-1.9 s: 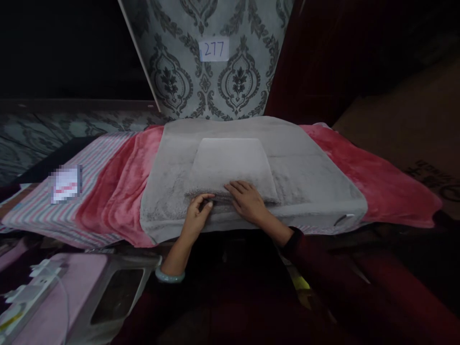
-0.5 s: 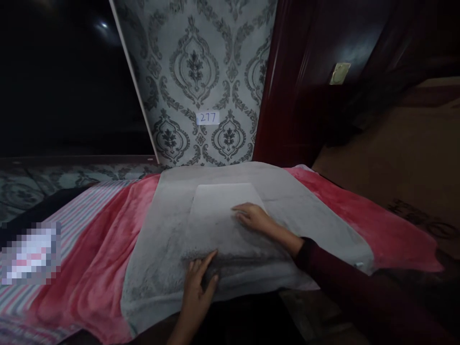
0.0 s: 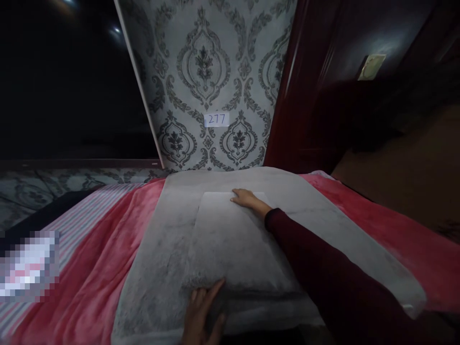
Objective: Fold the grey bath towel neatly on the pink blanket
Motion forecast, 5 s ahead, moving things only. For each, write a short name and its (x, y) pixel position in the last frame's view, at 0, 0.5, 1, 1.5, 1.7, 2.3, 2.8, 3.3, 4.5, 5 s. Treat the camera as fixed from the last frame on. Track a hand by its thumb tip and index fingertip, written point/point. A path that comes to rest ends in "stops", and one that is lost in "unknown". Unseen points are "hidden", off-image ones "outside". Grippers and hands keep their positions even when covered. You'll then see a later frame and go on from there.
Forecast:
left hand: (221, 311)/(221, 282) (222, 309)/(222, 283) (225, 307)/(226, 280) (225, 303)/(225, 276) (226, 300)/(227, 276) (231, 295)/(233, 266) (233, 300)/(239, 270) (192, 266)/(192, 253) (253, 290)/(251, 258) (247, 287)/(249, 259)
right hand: (232, 200)/(231, 192) (233, 198)/(232, 193) (235, 195)/(234, 192) (246, 232)/(240, 213) (271, 286)/(258, 251) (266, 297)/(256, 261) (269, 294)/(259, 265) (297, 266)/(290, 243) (258, 287)/(257, 253) (270, 284)/(265, 256)

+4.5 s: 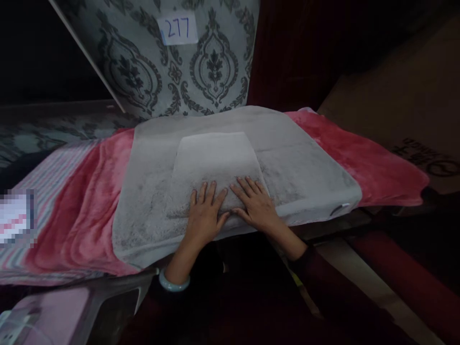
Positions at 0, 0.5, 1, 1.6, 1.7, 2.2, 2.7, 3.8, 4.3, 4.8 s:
small folded grey towel: (216, 172) (216, 172) (216, 172) (215, 168) (215, 172) (214, 172) (182, 209) (192, 191) (212, 186) (212, 185)
left hand: (226, 212)/(225, 190) (222, 210)/(223, 191) (221, 209)/(221, 191) (231, 219)/(230, 219) (226, 217)/(228, 213) (215, 191)/(215, 181) (151, 226)/(145, 220) (134, 179)/(134, 175) (172, 168)/(167, 172) (173, 165)/(168, 161)
right hand: (230, 209)/(230, 186) (241, 206)/(237, 187) (258, 190)/(254, 179) (254, 183)/(260, 164) (255, 183)/(260, 164) (257, 192)/(258, 173) (247, 169)/(245, 156) (234, 141)/(233, 143) (250, 162)/(251, 154) (214, 166)/(214, 155)

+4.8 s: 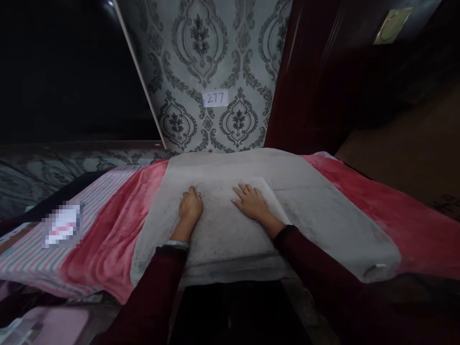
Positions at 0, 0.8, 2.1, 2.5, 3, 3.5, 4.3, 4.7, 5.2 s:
left hand: (198, 194)/(193, 190) (190, 197)/(191, 189) (191, 198)/(195, 189) (190, 207)/(185, 195) (189, 222)/(193, 205) (201, 237)/(202, 219) (204, 235)/(207, 222) (209, 227)/(208, 211) (204, 208)/(206, 199)
right hand: (233, 200)/(234, 188) (201, 209)/(199, 197) (260, 186)/(262, 179) (201, 227)/(201, 210) (241, 231)/(244, 213) (233, 241)/(228, 221) (259, 225)/(256, 210) (221, 223)/(220, 207) (244, 200)/(244, 188)

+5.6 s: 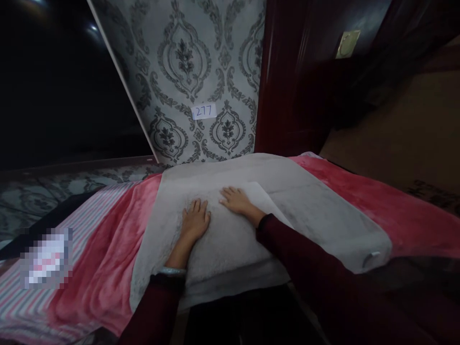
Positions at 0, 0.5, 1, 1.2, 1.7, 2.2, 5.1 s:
small folded grey towel: (226, 226) (226, 226) (226, 226) (226, 226) (234, 232) (231, 228) (257, 227)
left hand: (208, 213)/(206, 203) (208, 212)/(206, 202) (204, 211)/(201, 202) (192, 214)/(189, 204) (193, 234)/(181, 222) (196, 233)/(185, 219) (217, 213)/(218, 200)
right hand: (221, 201)/(221, 193) (237, 203)/(237, 190) (261, 223)/(259, 210) (287, 231)/(288, 214) (307, 239)/(315, 240) (254, 250)/(257, 246) (308, 207)/(295, 194)

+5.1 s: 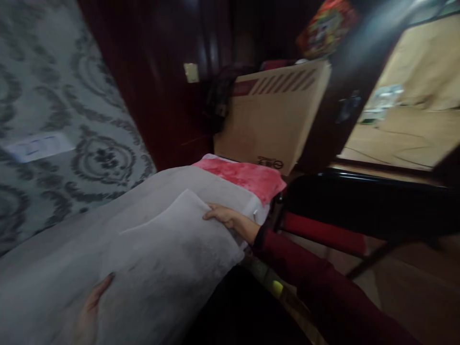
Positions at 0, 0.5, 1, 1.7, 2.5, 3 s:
small folded grey towel: (169, 268) (305, 192) (387, 195) (386, 194) (389, 191) (386, 193)
right hand: (205, 220)/(196, 211) (388, 161)/(368, 140) outside outside (419, 187)/(416, 162) (415, 188)/(413, 165)

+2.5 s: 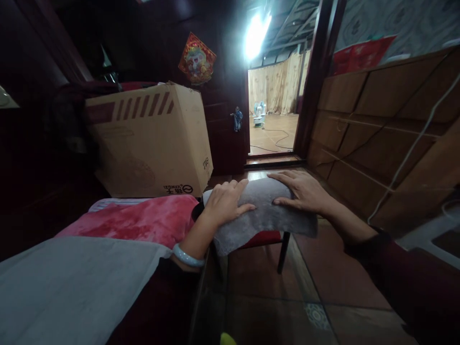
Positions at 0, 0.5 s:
left hand: (255, 206)/(247, 181) (219, 223)/(221, 197)

